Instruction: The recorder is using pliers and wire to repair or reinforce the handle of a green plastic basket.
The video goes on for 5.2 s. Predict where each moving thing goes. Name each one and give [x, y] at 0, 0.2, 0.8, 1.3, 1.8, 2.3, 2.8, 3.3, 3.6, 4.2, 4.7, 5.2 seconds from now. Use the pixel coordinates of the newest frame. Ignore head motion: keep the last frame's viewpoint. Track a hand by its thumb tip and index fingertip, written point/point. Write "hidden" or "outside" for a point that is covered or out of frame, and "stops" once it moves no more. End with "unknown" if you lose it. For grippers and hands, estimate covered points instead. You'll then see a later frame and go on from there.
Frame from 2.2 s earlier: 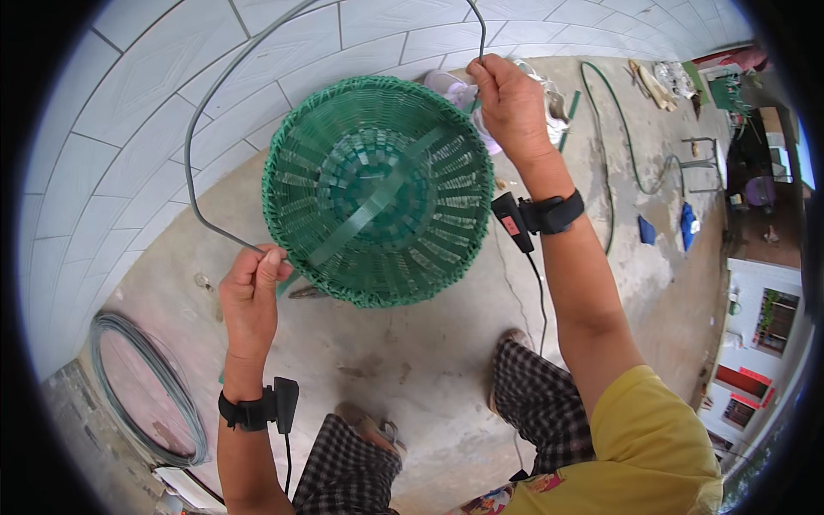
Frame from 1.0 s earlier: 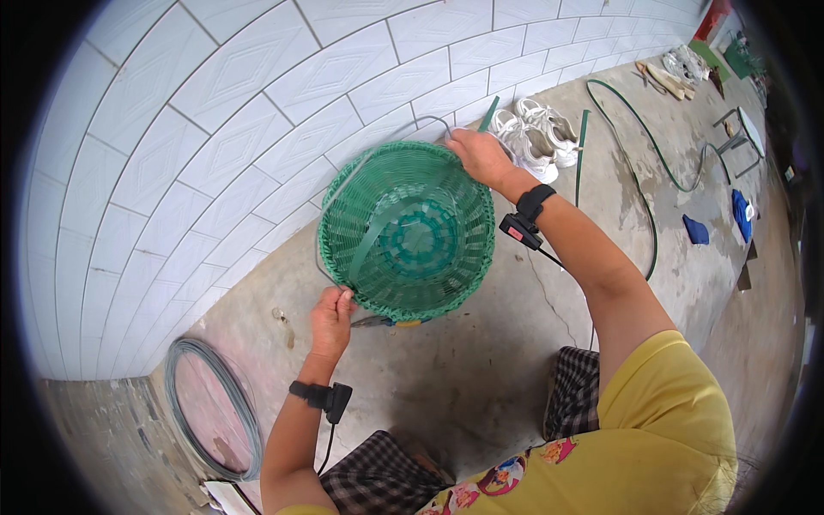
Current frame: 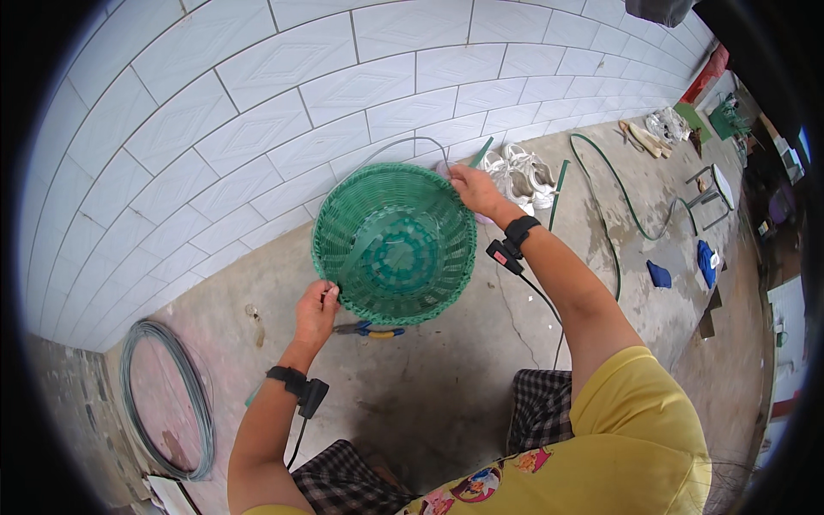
bent gray wire piece: [364, 161] [362, 161] [378, 167] [345, 132] [346, 137] [347, 119] [386, 241] [390, 267] [393, 277] [393, 286] [376, 270] [382, 176]
left hand: [334, 286]/[333, 287] [334, 285]/[334, 287] [323, 271]/[330, 278] [311, 258]/[322, 266] [317, 270]/[322, 275] [291, 252]/[306, 258] [359, 283]/[370, 292] [374, 291]/[373, 305] [378, 301]/[371, 312] [384, 306]/[386, 325] [355, 289]/[363, 312] [298, 254]/[307, 273]
right hand: [452, 177]/[451, 172] [453, 177]/[451, 170] [469, 169]/[470, 165] [461, 171]/[460, 163] [457, 170]/[456, 162] [463, 194]/[464, 196] [420, 220]/[425, 222] [414, 256]/[431, 251] [414, 264]/[430, 256] [415, 275]/[429, 265] [398, 260]/[406, 252] [442, 182]/[444, 203]

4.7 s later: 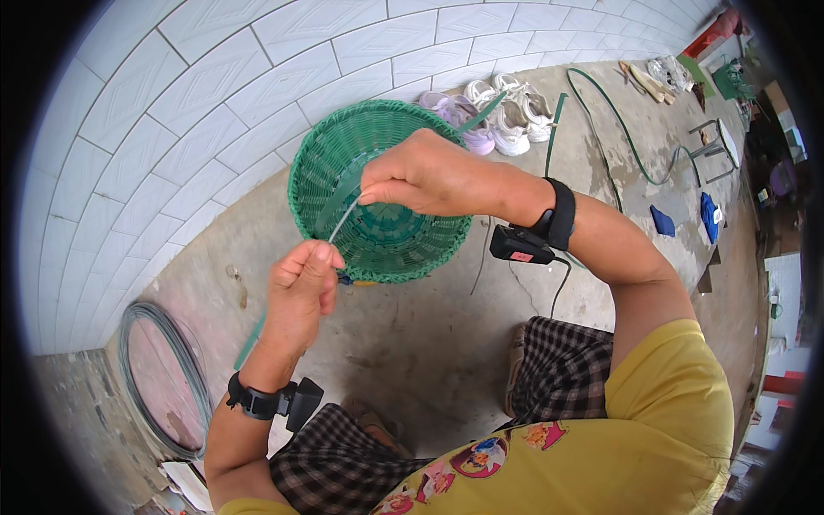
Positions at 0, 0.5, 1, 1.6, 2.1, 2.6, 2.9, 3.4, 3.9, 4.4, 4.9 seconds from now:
green woven plastic basket: [373, 210] [373, 210] [373, 210] [373, 210] [373, 210] [373, 210] [373, 210] [373, 210] [373, 210] [382, 195] [383, 195]
bent gray wire piece: [348, 214] [351, 106] [304, 57] [330, 55] [336, 79] [333, 104] [337, 104] [329, 104] [338, 85] [327, 82] [346, 94]
left hand: [324, 239]/[337, 264] [260, 206]/[273, 227] [211, 179]/[231, 198] [276, 198]/[284, 201] [283, 201]/[287, 208] [289, 213]/[292, 212] [297, 237]/[292, 232] [310, 260]/[317, 256] [305, 238]/[309, 235] [318, 235]/[308, 251] [320, 230]/[309, 244]
right hand: [372, 200]/[382, 190] [423, 108]/[427, 133] [395, 71]/[393, 98] [435, 87]/[440, 90] [436, 92]/[441, 89] [439, 106]/[444, 103] [442, 107]/[447, 105] [442, 109]/[447, 108] [450, 102]/[454, 102] [452, 109]/[453, 106] [461, 119]/[458, 109]

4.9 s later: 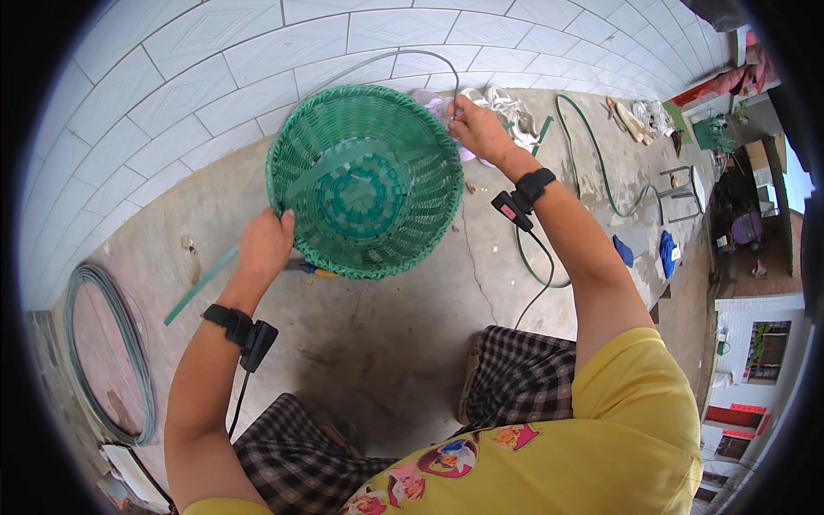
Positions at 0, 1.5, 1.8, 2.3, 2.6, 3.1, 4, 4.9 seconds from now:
green woven plastic basket: [364, 182] [395, 204] [394, 206] [395, 205] [386, 211] [391, 225] stops
bent gray wire piece: [348, 71] [519, 212] [540, 222] [532, 183] [372, 151] [325, 59] [121, 228] [152, 256]
blue and yellow pliers: [309, 268] [309, 268] [309, 268] [309, 268] [309, 268] [309, 268] [309, 268] [289, 373]
left hand: [289, 208]/[275, 222] [393, 301]/[366, 316] [394, 305]/[367, 311] [392, 308]/[377, 306] [302, 262]/[295, 265] [261, 211]/[254, 218] [172, 292]/[194, 298] [197, 317]/[213, 328]
right hand: [454, 121]/[453, 111] [450, 96]/[446, 103] [450, 94]/[448, 100] [451, 108]/[452, 113] [457, 121]/[460, 124] [484, 147]/[484, 159] [304, 347]/[296, 335] [323, 383]/[311, 373]

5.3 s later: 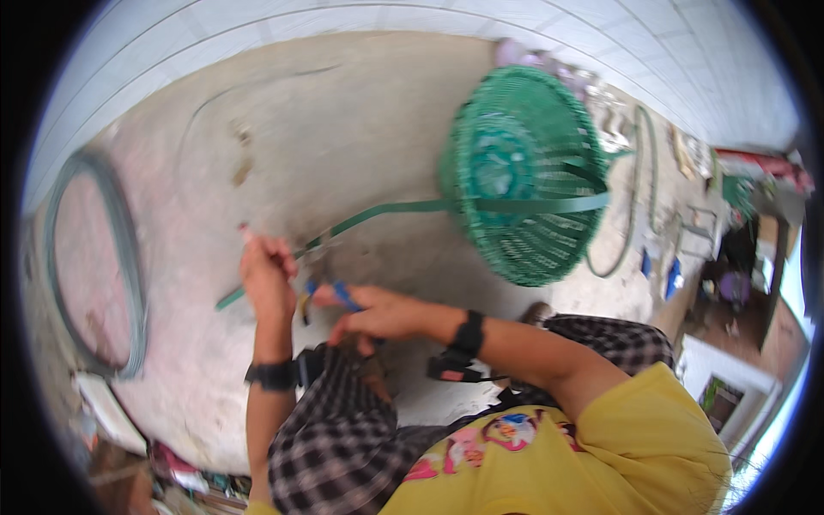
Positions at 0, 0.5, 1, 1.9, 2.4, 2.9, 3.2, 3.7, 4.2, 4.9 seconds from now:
bent gray wire piece: [193, 118] [157, 117] [151, 125] [120, 158] [95, 173] [166, 137] [194, 141] [248, 382] [122, 381] [91, 274]
blue and yellow pliers: [332, 294] [360, 300] [348, 297] [345, 309] [334, 310] [337, 312] [339, 304] [330, 307] [320, 310] [338, 335]
left hand: [245, 231]/[269, 249] [241, 237]/[266, 252] [238, 248]/[262, 272] [223, 286]/[256, 313] [205, 301]/[243, 326] [227, 286]/[255, 321] [255, 278]/[273, 315] [331, 277]/[334, 294] [201, 322]/[239, 346] [176, 375]/[222, 405]
right hand: [349, 324]/[319, 293] [369, 330]/[358, 324] [360, 331]/[350, 336] [348, 335]/[355, 350] [351, 337]/[357, 342] [354, 329]/[351, 324] [362, 318]/[360, 310] [353, 291]/[351, 284] [347, 316]/[351, 302] [378, 341]/[374, 332]

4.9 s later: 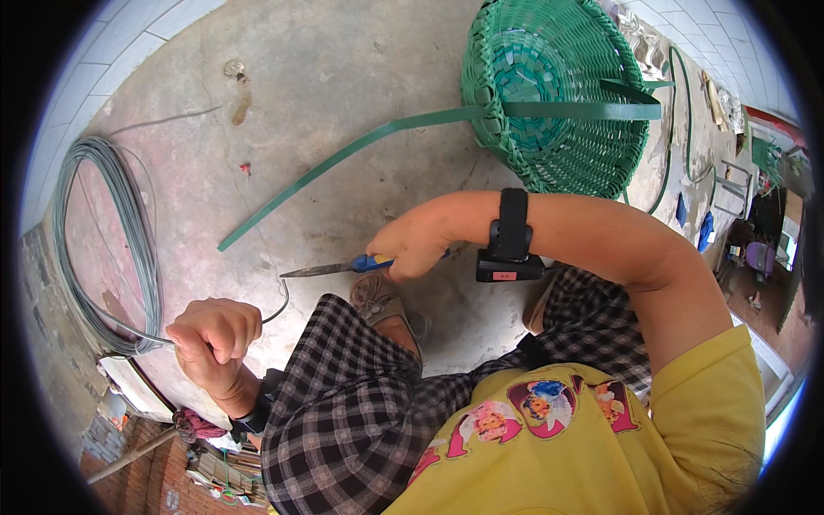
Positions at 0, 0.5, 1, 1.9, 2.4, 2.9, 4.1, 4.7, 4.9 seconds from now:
bent gray wire piece: [75, 225] [77, 212] [83, 210] [95, 175] [81, 89] hidden [119, 28] [122, 85] [133, 91]
blue and yellow pliers: [355, 265] [357, 262] [360, 265] [355, 293] [304, 253] [279, 170] [325, 135] [365, 193] [366, 202]
left hand: [162, 321]/[220, 352] [190, 308]/[243, 341] [183, 306]/[237, 339] [170, 319]/[248, 334] [109, 197]/[165, 255] unknown
right hand: [402, 273]/[399, 264] [399, 276]/[395, 268] [397, 277]/[388, 268] [393, 309]/[386, 295] [356, 270]/[349, 257] [348, 197]/[357, 186] [369, 140]/[367, 115] [376, 214]/[387, 217] [376, 229]/[382, 233]

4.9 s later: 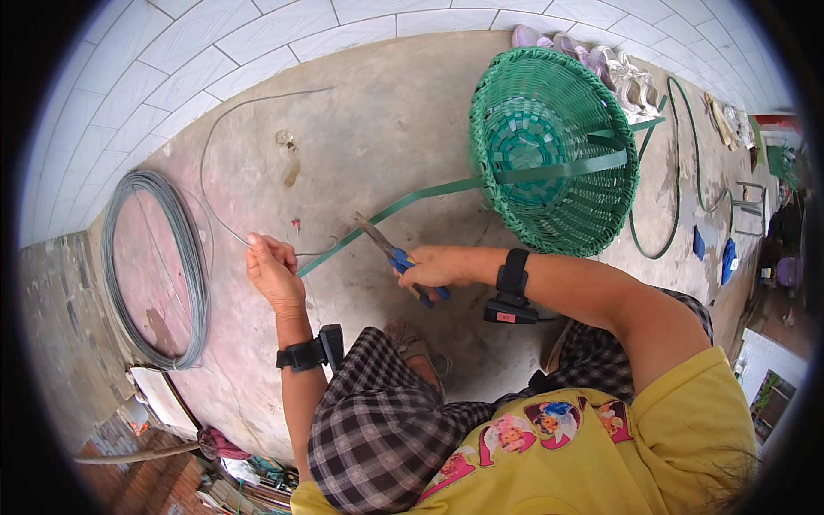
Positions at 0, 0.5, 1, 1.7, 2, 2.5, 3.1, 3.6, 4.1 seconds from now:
bent gray wire piece: [205, 145] [204, 182] [225, 184] [216, 207] [228, 217] [238, 193] [257, 188] [209, 195] [197, 231]
blue and yellow pliers: [397, 256] [386, 285] [387, 286] [398, 282] [401, 287] [403, 285] [404, 281] [402, 285] [394, 272]
left hand: [249, 231]/[274, 244] [266, 257]/[296, 272] [275, 273]/[305, 289] [287, 287]/[317, 306] [280, 287]/[310, 309] [288, 283]/[318, 307] [300, 277]/[330, 303] [267, 277]/[298, 292] [275, 295]/[307, 299]
right hand: [405, 279]/[410, 282] [395, 310]/[390, 316] [394, 305]/[390, 314] [406, 304]/[414, 311] [414, 302]/[425, 308] [417, 302]/[425, 304] [418, 293]/[420, 294] [415, 304]/[414, 305] [405, 290]/[411, 283]

